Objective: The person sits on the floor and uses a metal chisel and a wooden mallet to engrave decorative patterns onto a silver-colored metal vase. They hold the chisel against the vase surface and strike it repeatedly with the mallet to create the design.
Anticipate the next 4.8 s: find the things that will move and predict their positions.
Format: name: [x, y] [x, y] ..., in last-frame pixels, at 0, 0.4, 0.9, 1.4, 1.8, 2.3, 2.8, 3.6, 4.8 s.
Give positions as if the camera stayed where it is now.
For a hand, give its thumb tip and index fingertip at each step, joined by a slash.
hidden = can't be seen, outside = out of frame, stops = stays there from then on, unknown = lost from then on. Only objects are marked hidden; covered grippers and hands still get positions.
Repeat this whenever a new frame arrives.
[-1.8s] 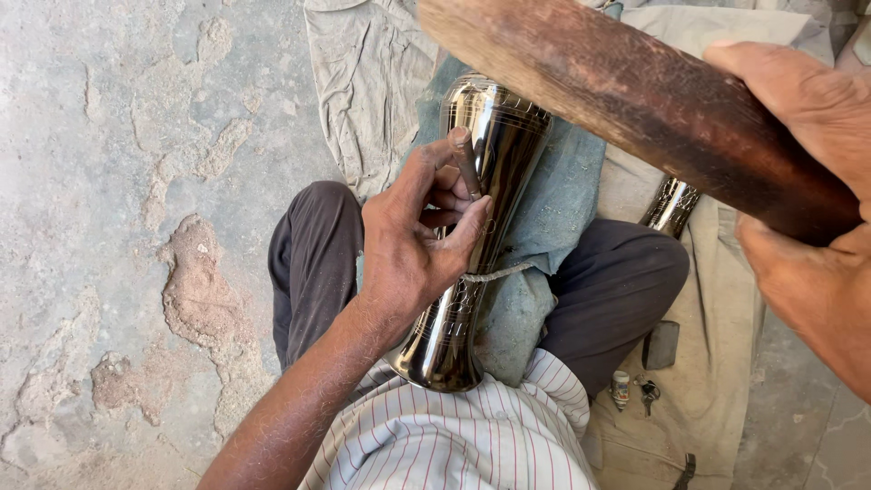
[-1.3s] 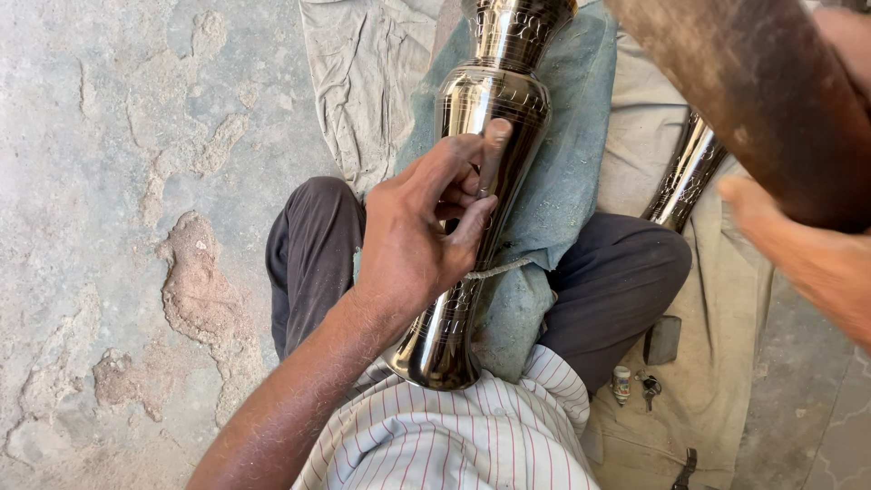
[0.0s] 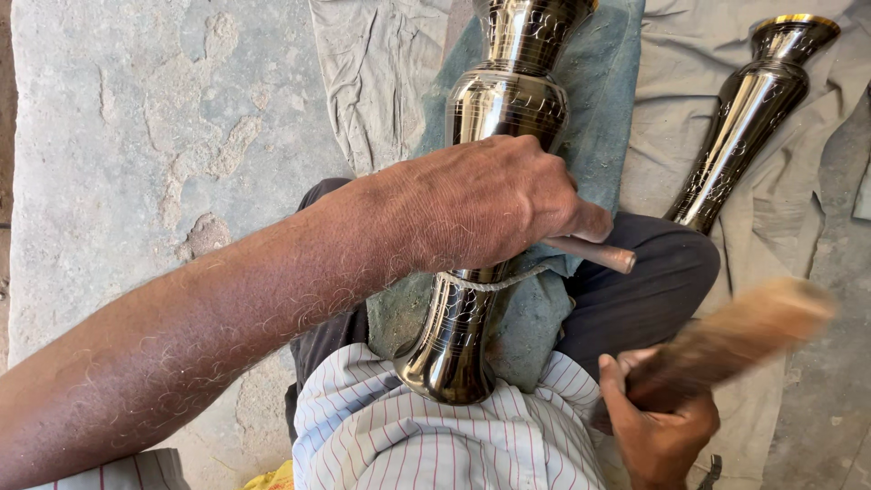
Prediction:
metal chisel: [578, 248] [576, 226] [531, 179] [458, 185] [455, 188] [362, 182] [490, 217] [493, 219] [579, 224]
wooden mallet stick: [714, 350] [749, 355] [711, 190] [839, 71] [632, 118] [719, 170] [724, 284] [810, 184] [736, 267]
left hand: [578, 230]/[601, 222] [538, 193]/[594, 192] [506, 204]/[533, 166] [481, 221]/[454, 154] [477, 221]/[444, 158] [414, 194]/[365, 178] [506, 242]/[499, 193] [510, 239]/[505, 192] [533, 228]/[562, 206]
right hand: [605, 359]/[631, 355] [644, 338]/[659, 341] [723, 278]/[751, 226] [733, 139]/[753, 125] [715, 185]/[728, 113] [723, 276]/[764, 208] [674, 339]/[709, 285] [719, 281]/[735, 250] [655, 323]/[669, 316]

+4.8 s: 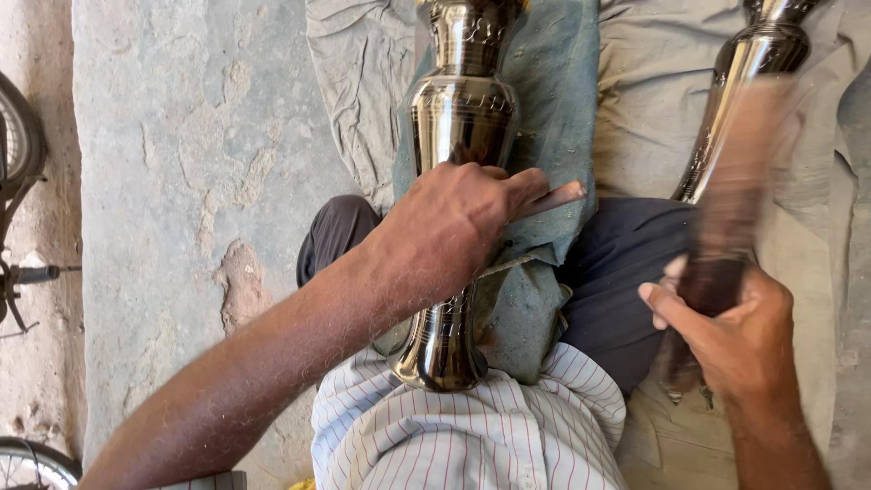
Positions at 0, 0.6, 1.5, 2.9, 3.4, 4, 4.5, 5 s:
metal chisel: [544, 203] [546, 238] [446, 191] [346, 251] [415, 315] [382, 260] [424, 347] [357, 296]
wooden mallet stick: [728, 231] [625, 287] [731, 247] [691, 246] hidden hidden hidden [582, 356]
large engraved metal vase: [463, 155] [463, 155] [463, 155] [463, 155] [446, 196] [486, 197] [471, 209] [473, 229]
left hand: [500, 212]/[526, 187] [522, 214]/[562, 214] [453, 234]/[441, 177] [389, 265]/[350, 245] [455, 334]/[424, 303] [419, 274]/[397, 248] [459, 372]/[408, 323] [398, 301]/[378, 290]
right hand: [651, 298]/[666, 289] [602, 337]/[616, 333] [646, 306]/[685, 268] [648, 292]/[687, 256] [476, 354]/[474, 280] [535, 328]/[546, 295] [503, 372]/[525, 314] [444, 377]/[464, 288]

